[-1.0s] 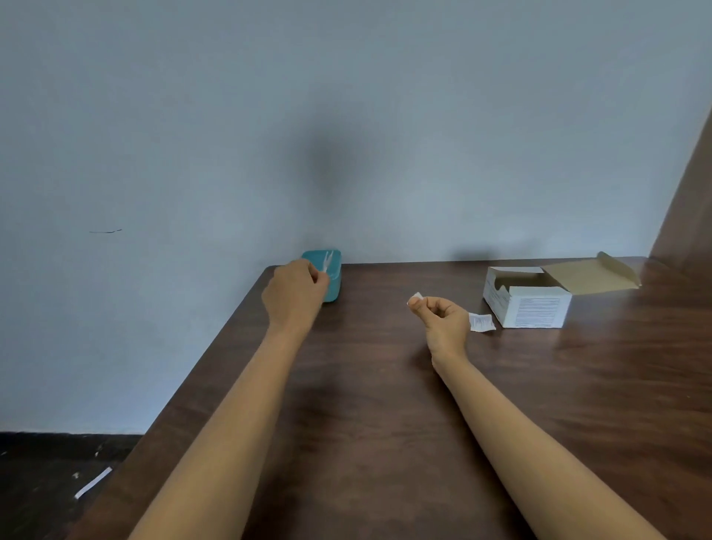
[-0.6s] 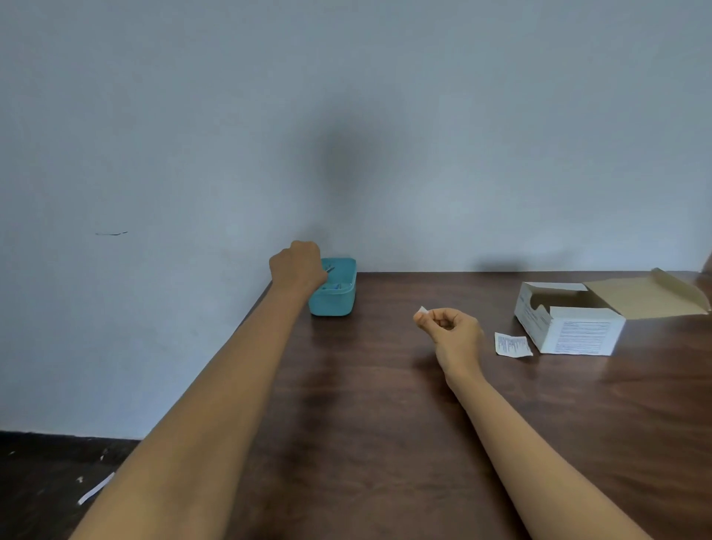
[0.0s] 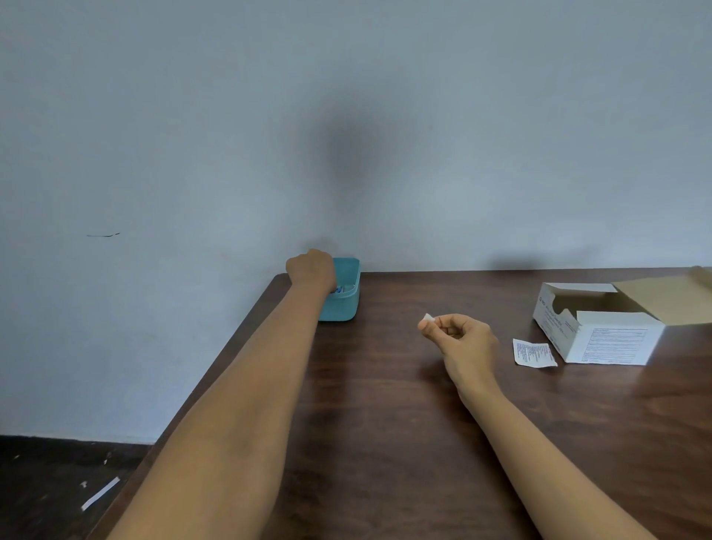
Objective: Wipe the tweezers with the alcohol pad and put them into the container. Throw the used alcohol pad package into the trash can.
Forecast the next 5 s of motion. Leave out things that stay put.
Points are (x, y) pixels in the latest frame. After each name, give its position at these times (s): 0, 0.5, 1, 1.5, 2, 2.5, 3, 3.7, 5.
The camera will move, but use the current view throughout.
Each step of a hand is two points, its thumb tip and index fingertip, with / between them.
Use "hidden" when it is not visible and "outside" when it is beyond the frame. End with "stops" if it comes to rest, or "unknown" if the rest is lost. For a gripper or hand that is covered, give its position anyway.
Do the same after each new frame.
small white alcohol pad: (427, 318) (426, 315) (469, 324) (555, 370) (554, 364) (549, 368) hidden hidden hidden
white printed alcohol pad wrapper: (534, 354) (534, 354) (534, 354) (534, 354) (534, 354) (536, 357) (543, 378) (537, 410) outside
left hand: (324, 280)/(318, 272) (327, 256)/(321, 258) (395, 291)/(384, 301) (480, 349)/(468, 356) (524, 345)/(508, 333) (534, 359)/(533, 351) (538, 385)/(535, 377) (517, 389)/(535, 388) outside
right hand: (420, 316)/(428, 328) (419, 317)/(428, 327) (461, 326)/(474, 318) (538, 378)/(554, 361) (539, 375)/(558, 357) (552, 368)/(553, 355) (541, 395)/(561, 383) (558, 412)/(541, 402) outside

